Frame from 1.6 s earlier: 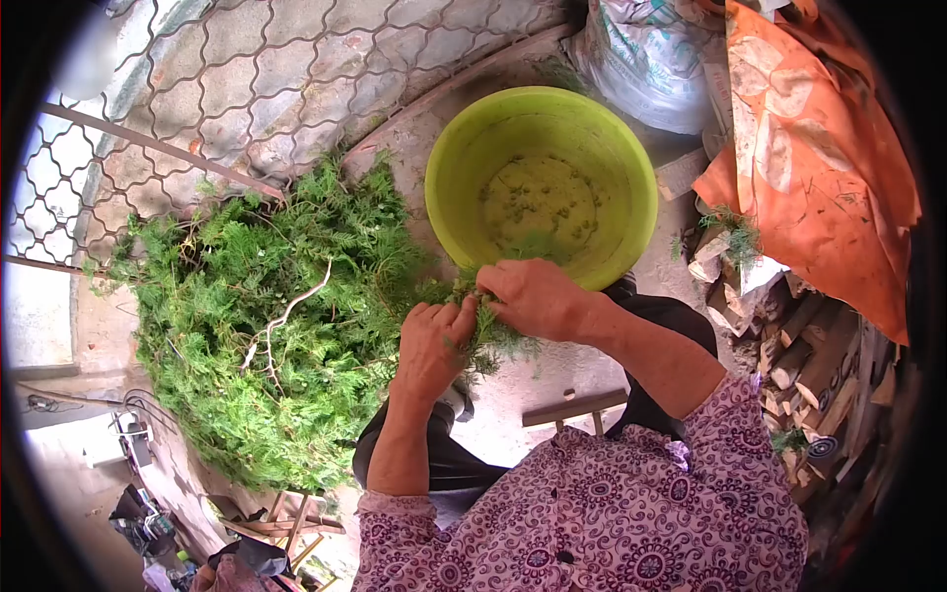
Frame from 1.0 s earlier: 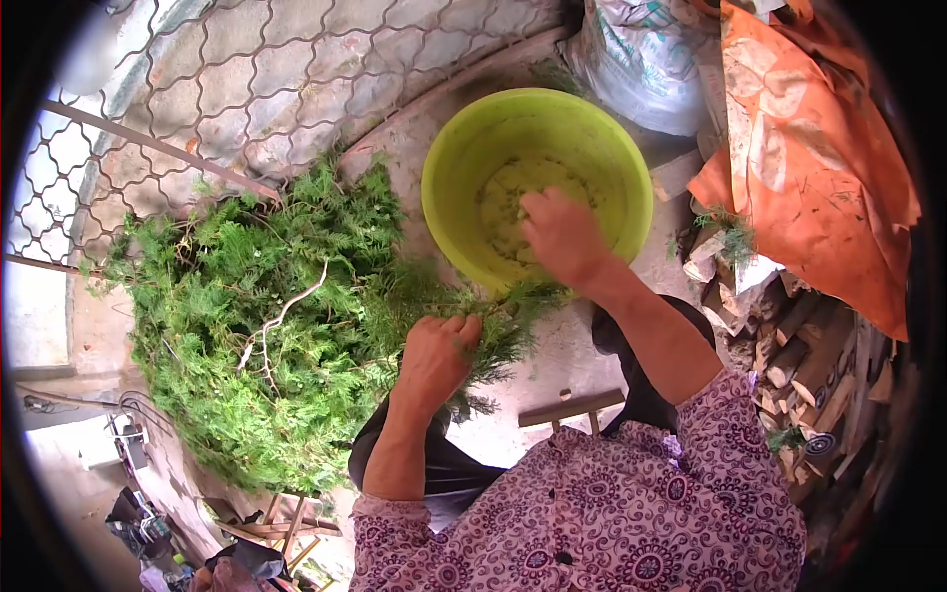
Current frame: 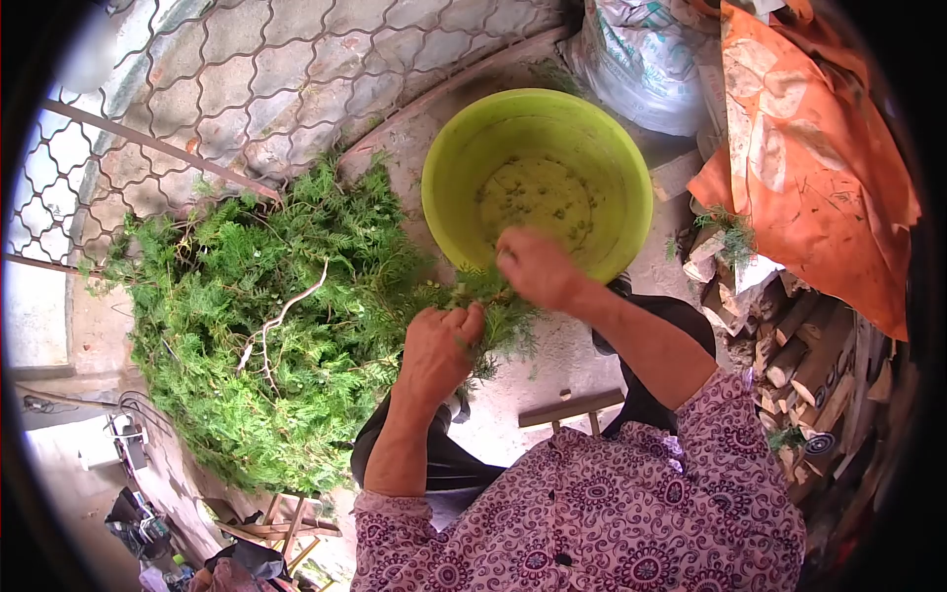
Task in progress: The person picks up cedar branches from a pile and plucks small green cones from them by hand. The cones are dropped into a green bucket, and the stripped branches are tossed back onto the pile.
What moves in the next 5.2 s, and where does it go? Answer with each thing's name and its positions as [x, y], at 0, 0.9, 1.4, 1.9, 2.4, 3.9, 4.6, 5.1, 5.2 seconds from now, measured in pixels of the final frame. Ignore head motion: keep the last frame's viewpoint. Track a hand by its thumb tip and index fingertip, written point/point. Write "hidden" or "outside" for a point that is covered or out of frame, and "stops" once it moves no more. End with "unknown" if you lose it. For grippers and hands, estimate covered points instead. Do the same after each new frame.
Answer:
large leafy cedar branch: [476, 311] [469, 314] [487, 315] [487, 292] [490, 279] [448, 268] [432, 260] [440, 262] [444, 262]
left hand: [466, 335]/[473, 307] [490, 356]/[505, 331] [464, 323]/[461, 311] [445, 301]/[445, 294] [482, 331]/[482, 313] [415, 272]/[425, 267] [403, 275]/[419, 272] [411, 277]/[422, 272] [416, 277]/[425, 272]
right hand: [504, 258]/[506, 247] [487, 314]/[498, 299] [529, 201]/[532, 183] [497, 244]/[491, 220] [498, 256]/[482, 237] [488, 303]/[495, 288] [482, 296]/[478, 285] [475, 315]/[471, 304] [479, 304]/[477, 294]

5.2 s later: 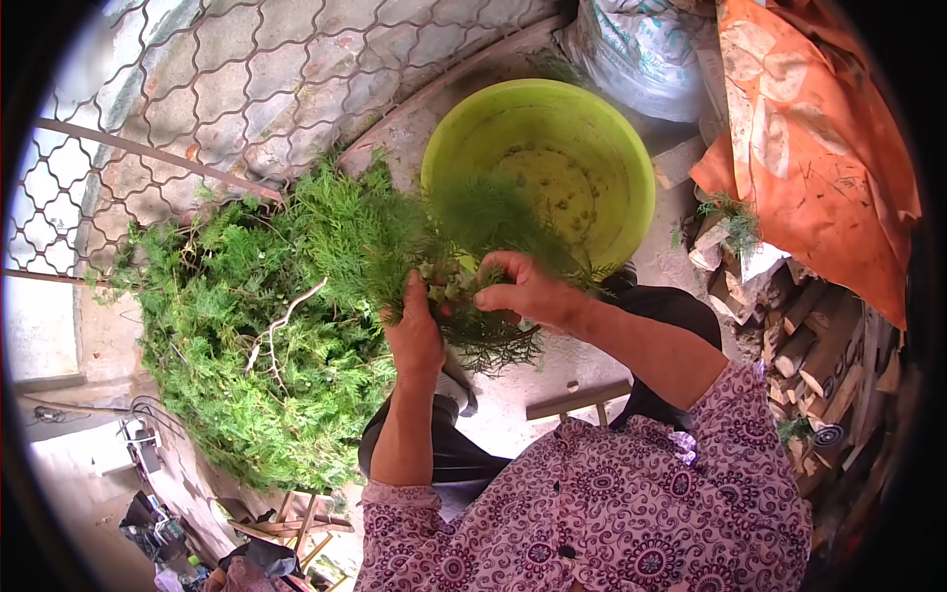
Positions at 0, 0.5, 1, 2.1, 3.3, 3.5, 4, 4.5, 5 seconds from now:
large leafy cedar branch: [440, 259] [431, 263] [424, 262] [395, 256] [401, 261] [409, 261] [401, 261] [414, 261] [410, 266]
left hand: [412, 275]/[422, 269] [400, 276]/[412, 275] [400, 277]/[414, 275] [374, 279]/[383, 270] [387, 285]/[396, 280] [403, 286]/[408, 278] [384, 281]/[394, 277] [412, 288]/[420, 279] [398, 288]/[408, 279]
right hand: [476, 301]/[473, 291] [473, 312]/[471, 300] [475, 313]/[469, 295] [470, 279]/[463, 273] [457, 297]/[454, 301] [458, 319]/[458, 314] [474, 293]/[473, 287] [459, 292]/[453, 284] [476, 299]/[470, 304]

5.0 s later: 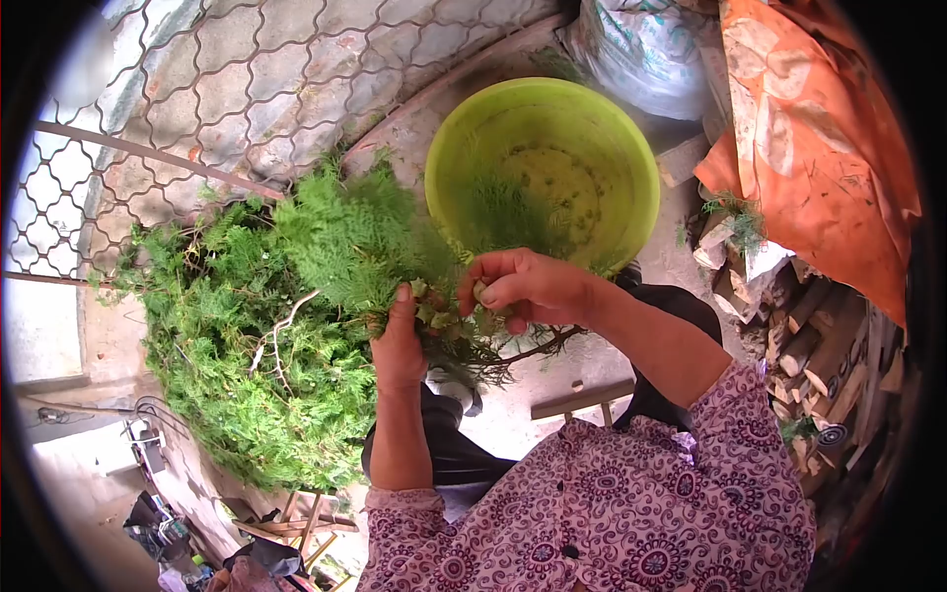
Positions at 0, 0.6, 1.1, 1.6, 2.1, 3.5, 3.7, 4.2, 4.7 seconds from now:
large leafy cedar branch: [414, 266] [430, 264] [422, 267] [430, 265] [413, 267] [433, 264] [431, 264] [429, 267] [441, 265]
left hand: [402, 288]/[413, 279] [418, 281]/[425, 274] [418, 282]/[430, 278] [411, 281]/[420, 274] [397, 278]/[408, 278] [430, 284]/[444, 290] [428, 278]/[442, 277] [424, 283]/[433, 278] [439, 283]/[446, 275]
right hand: [481, 299]/[475, 304] [468, 317]/[458, 302] [485, 330]/[481, 326] [462, 326]/[460, 315] [491, 366]/[490, 361] [462, 313]/[471, 306] [461, 318]/[472, 310] [487, 287]/[478, 287] [470, 310]/[484, 301]

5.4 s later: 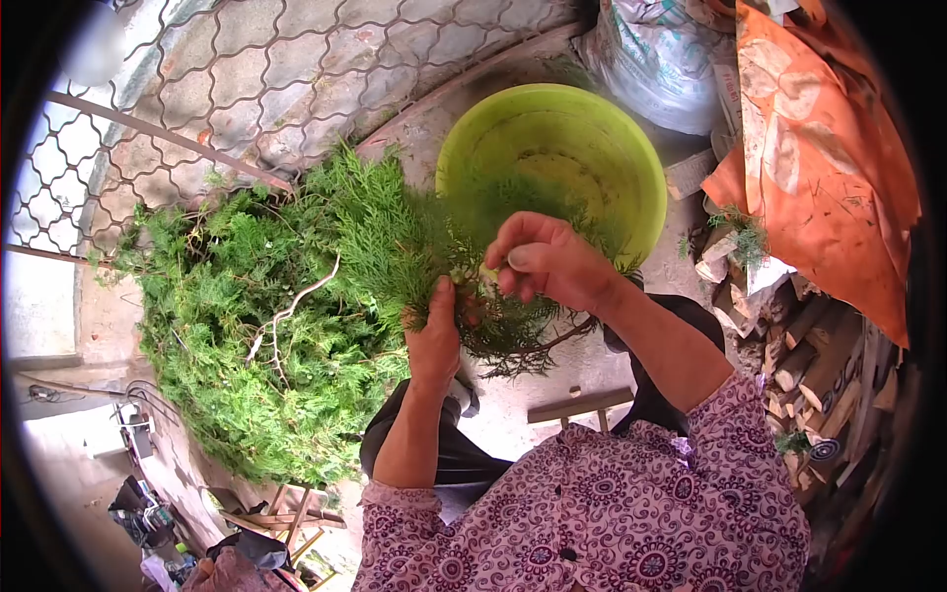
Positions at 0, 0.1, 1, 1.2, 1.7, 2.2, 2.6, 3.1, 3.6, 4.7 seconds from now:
large leafy cedar branch: [444, 259] [448, 259] [477, 268] [462, 272] [426, 276] [417, 339] [454, 338] [590, 413] [601, 441] [606, 441]
left hand: [439, 277]/[455, 278] [452, 279]/[464, 281] [453, 279]/[466, 285] [422, 270]/[435, 274] [396, 280]/[419, 272] [429, 344]/[452, 329] [456, 351]/[464, 340] [491, 413]/[491, 404] [580, 437]/[570, 393] [571, 418]/[575, 419]
right hand: [514, 255]/[508, 254] [505, 264]/[504, 258] [554, 196]/[545, 174] [573, 188]/[573, 156] [584, 192]/[573, 181] [568, 356]/[550, 325] [560, 400]/[538, 383] [573, 402]/[558, 391] [597, 435]/[587, 434] [580, 428]/[574, 401]

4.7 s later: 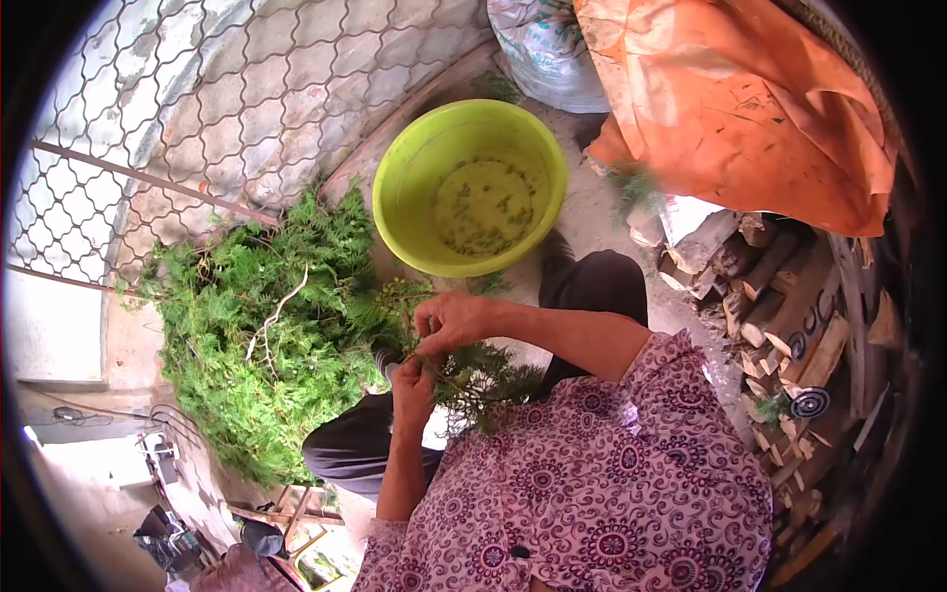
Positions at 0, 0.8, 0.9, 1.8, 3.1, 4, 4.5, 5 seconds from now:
large leafy cedar branch: [471, 377] [472, 386] [472, 379] [462, 368] [463, 379] [267, 380] [366, 542] hidden
small dark green cedar sprig: [635, 185] [635, 185] [635, 185] [635, 185] [605, 170] [473, 314] stops
left hand: [434, 355]/[444, 359] [446, 356]/[453, 359] [437, 349]/[445, 352] [412, 355]/[421, 356] [424, 367]/[435, 369] [204, 405]/[210, 398] [331, 536]/[334, 541] [389, 540]/[387, 544]
right hand: [425, 354]/[429, 337] [444, 334]/[444, 340] [448, 318]/[443, 324] [459, 273]/[456, 256] [582, 169]/[588, 169] [474, 331]/[466, 310] [480, 319]/[476, 298] [478, 318]/[478, 301]

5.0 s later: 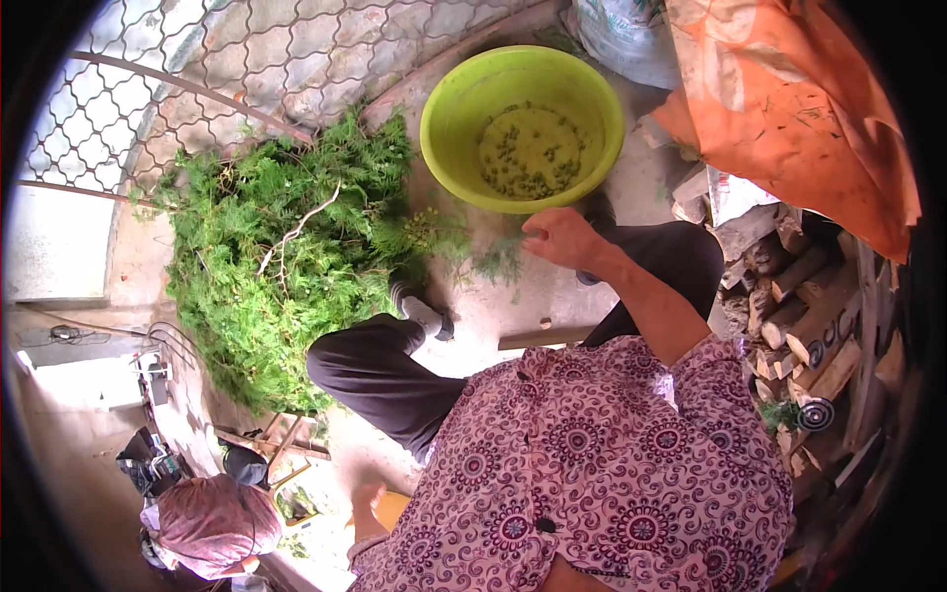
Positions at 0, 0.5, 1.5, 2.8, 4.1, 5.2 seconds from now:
cedar sprig with green cones: [426, 234] [426, 234] [414, 221] [358, 183] stops
left hand: [377, 481]/[374, 485] [295, 269]/[301, 275] [351, 236]/[341, 226] [375, 192]/[380, 187] [367, 182]/[376, 177] [371, 194]/[388, 178]
right hand: [529, 248]/[529, 231] [539, 252]/[544, 242] [462, 257]/[462, 245] [365, 147]/[370, 157] [381, 176]/[384, 175] [386, 200]/[385, 204]

